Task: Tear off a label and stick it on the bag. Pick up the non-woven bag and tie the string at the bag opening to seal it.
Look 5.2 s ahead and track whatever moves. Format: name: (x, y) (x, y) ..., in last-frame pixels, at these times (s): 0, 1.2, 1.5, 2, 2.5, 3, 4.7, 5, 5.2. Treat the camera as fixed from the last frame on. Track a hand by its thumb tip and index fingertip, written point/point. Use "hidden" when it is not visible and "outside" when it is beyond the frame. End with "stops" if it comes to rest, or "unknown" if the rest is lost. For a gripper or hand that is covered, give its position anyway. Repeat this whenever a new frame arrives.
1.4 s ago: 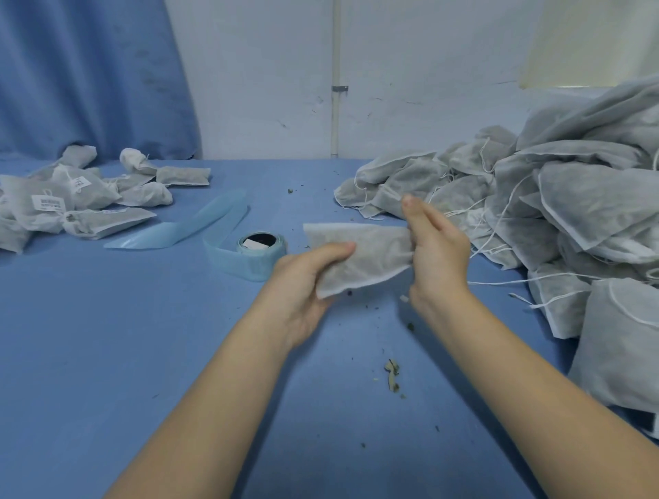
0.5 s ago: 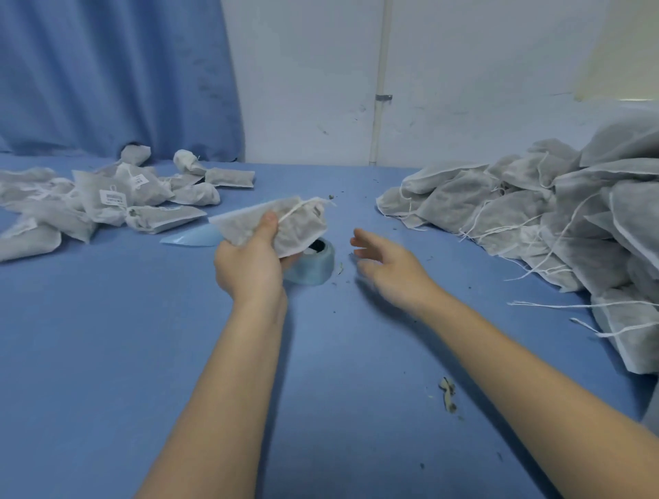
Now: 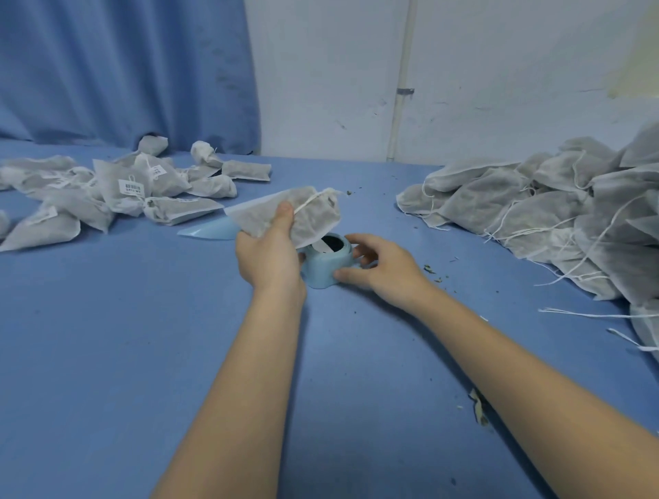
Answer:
white non-woven drawstring bag: (286, 216) (332, 200) (360, 206) (349, 213) (361, 219) (390, 226) hidden hidden hidden
small white printed label: hidden (388, 231) (396, 225) (374, 217) (373, 214) (393, 222) hidden hidden hidden
left hand: (287, 203)/(275, 212) (348, 193)/(321, 208) (377, 204)/(347, 220) (360, 200)/(343, 214) (390, 203)/(361, 208) (387, 211)/(384, 210) unknown
right hand: (331, 272)/(338, 238) (391, 220)/(390, 219) (402, 209)/(400, 213) (386, 215)/(374, 206) (385, 221)/(376, 203) (390, 208)/(403, 210) (637, 258)/(633, 248) (628, 263)/(620, 268) (578, 257)/(553, 298)

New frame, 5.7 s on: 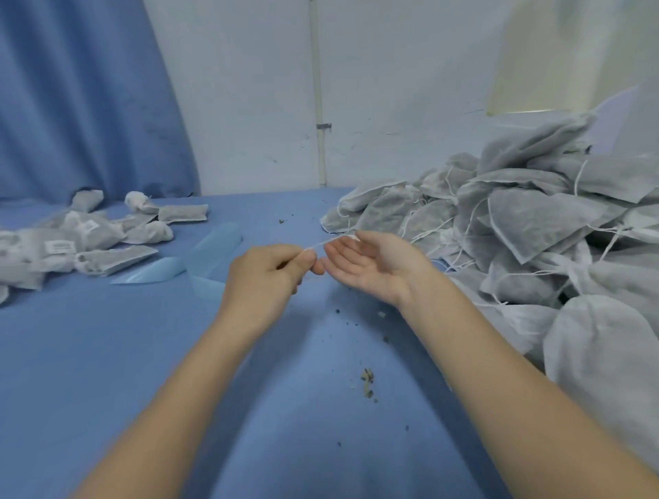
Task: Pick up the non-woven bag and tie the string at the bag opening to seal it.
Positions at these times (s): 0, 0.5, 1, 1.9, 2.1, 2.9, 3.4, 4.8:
white non-woven drawstring bag: hidden (325, 272) hidden hidden (313, 305) (257, 332) (257, 338) (352, 304)
left hand: (312, 247)/(323, 271) (331, 254)/(311, 204) (337, 253)/(322, 274) (329, 256)/(341, 274) (316, 256)/(329, 260) (321, 265)/(328, 275) (326, 272)/(337, 260) (353, 277)/(366, 284)
right hand: (346, 235)/(334, 241) (341, 227)/(346, 242) (350, 237)/(365, 268) (338, 269)/(315, 246) (325, 265)/(341, 259) (336, 276)/(333, 279) (338, 272)/(334, 279) (382, 228)/(382, 229)

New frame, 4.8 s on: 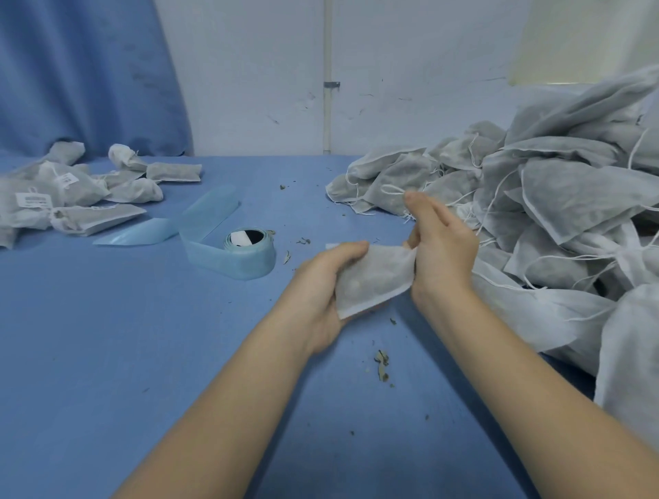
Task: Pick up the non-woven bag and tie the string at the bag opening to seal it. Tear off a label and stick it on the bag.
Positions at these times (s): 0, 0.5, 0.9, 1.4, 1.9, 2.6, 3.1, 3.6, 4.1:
white non-woven drawstring bag: (371, 278) (338, 260) (215, 226) (198, 223) (209, 219) (222, 221) (223, 222) (254, 209) (269, 215)
label roll with blue backing strip: (249, 253) (249, 253) (249, 253) (244, 250) (245, 251) (253, 255) (262, 249) stops
small white printed label: hidden hidden hidden hidden hidden (256, 261) (269, 255) (254, 216) (270, 211)
left hand: (370, 248)/(382, 257) (346, 241)/(356, 243) (208, 213)/(202, 217) (185, 215)/(178, 225) (199, 207)/(187, 217) (213, 210)/(201, 215) (213, 212)/(201, 221) (268, 203)/(263, 196) (294, 224)/(286, 203)
right hand: (405, 194)/(408, 194) (349, 243)/(355, 243) (300, 248)/(295, 220) (237, 269)/(255, 231) (245, 273)/(263, 233) (253, 269)/(276, 250) (265, 261)/(276, 258) (260, 205)/(264, 204) (276, 199)/(287, 168)

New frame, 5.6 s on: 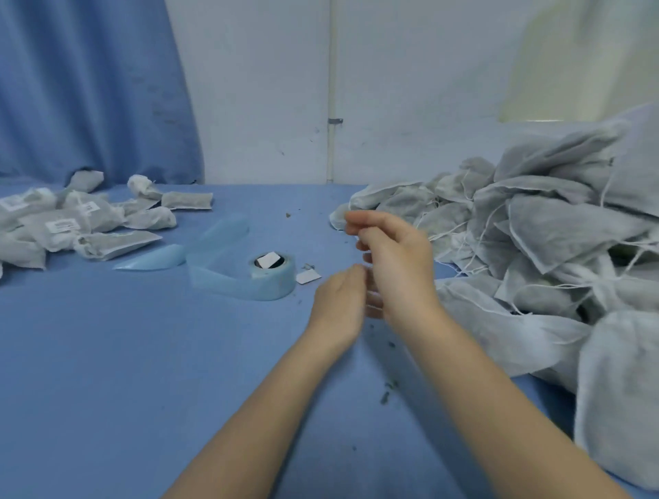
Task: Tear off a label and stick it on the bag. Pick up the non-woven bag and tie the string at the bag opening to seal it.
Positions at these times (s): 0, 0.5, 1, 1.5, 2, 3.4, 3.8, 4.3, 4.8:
white non-woven drawstring bag: (499, 329) (446, 348) (332, 269) (308, 323) hidden (251, 324) (260, 339) stops
left hand: (362, 273)/(381, 289) (439, 284)/(445, 288) (339, 276)/(340, 245) (349, 274)/(351, 252) (343, 253)/(336, 273) (332, 268)/(338, 278) (328, 261)/(336, 275) (327, 283)/(340, 270) (344, 265)/(349, 267)
right hand: (362, 235)/(342, 217) (443, 260)/(428, 249) (358, 243)/(360, 230) (344, 272)/(341, 272) (374, 267)/(376, 272) (347, 263)/(343, 280) (346, 268)/(340, 276) (349, 268)/(342, 279) (351, 262)/(349, 268)

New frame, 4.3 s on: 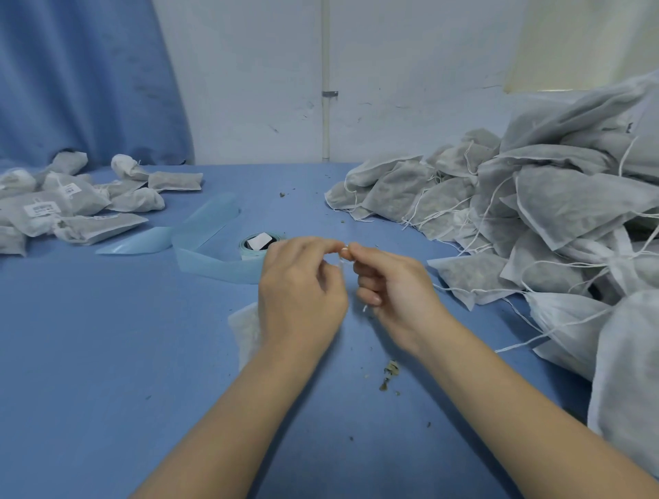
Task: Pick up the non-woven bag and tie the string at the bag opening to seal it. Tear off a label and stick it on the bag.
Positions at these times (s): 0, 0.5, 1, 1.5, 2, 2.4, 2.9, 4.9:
white non-woven drawstring bag: (250, 327) (252, 327) (339, 353) (353, 278) (323, 265) (236, 231) (261, 234) (105, 164)
small white printed label: (308, 257) (308, 257) (308, 257) (304, 257) (300, 257) (298, 257) (305, 232) hidden
left hand: (322, 264)/(337, 249) (341, 244)/(346, 246) (301, 217)/(310, 223) (346, 255)/(357, 256) (315, 250)/(325, 246) (209, 230)/(212, 219) (226, 222)/(225, 216) unknown
right hand: (346, 248)/(339, 259) (348, 240)/(346, 247) (327, 232)/(330, 238) (398, 207)/(399, 212) (328, 244)/(330, 244) (317, 259)/(304, 246) (306, 229)/(304, 233) (223, 205)/(200, 191)

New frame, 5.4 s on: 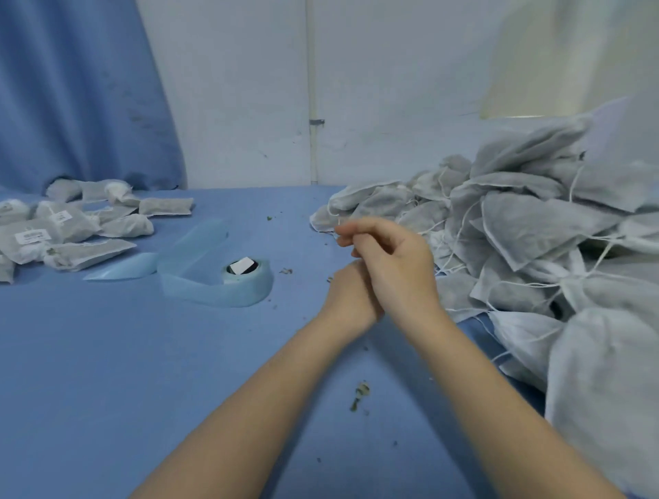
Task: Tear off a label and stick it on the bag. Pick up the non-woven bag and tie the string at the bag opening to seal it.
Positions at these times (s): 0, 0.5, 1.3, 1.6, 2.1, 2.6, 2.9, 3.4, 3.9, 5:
white non-woven drawstring bag: (458, 294) (400, 299) (308, 306) (295, 307) (254, 316) (254, 326) (253, 332) (275, 338) (235, 322) (238, 329)
left hand: (372, 270)/(385, 265) (397, 265)/(406, 272) (373, 303)/(364, 268) (344, 294)/(343, 277) (346, 279)/(320, 304) (323, 273)/(319, 275) (322, 268)/(325, 275) (314, 266)/(327, 276) (320, 274)/(323, 282) (317, 268)/(323, 270)
right hand: (358, 239)/(336, 230) (401, 245)/(383, 235) (359, 260)/(366, 306) (363, 254)/(361, 282) (362, 260)/(375, 301) (342, 280)/(325, 247) (328, 288)/(300, 258) (323, 276)/(314, 288) (327, 282)/(324, 289) (332, 282)/(326, 284)

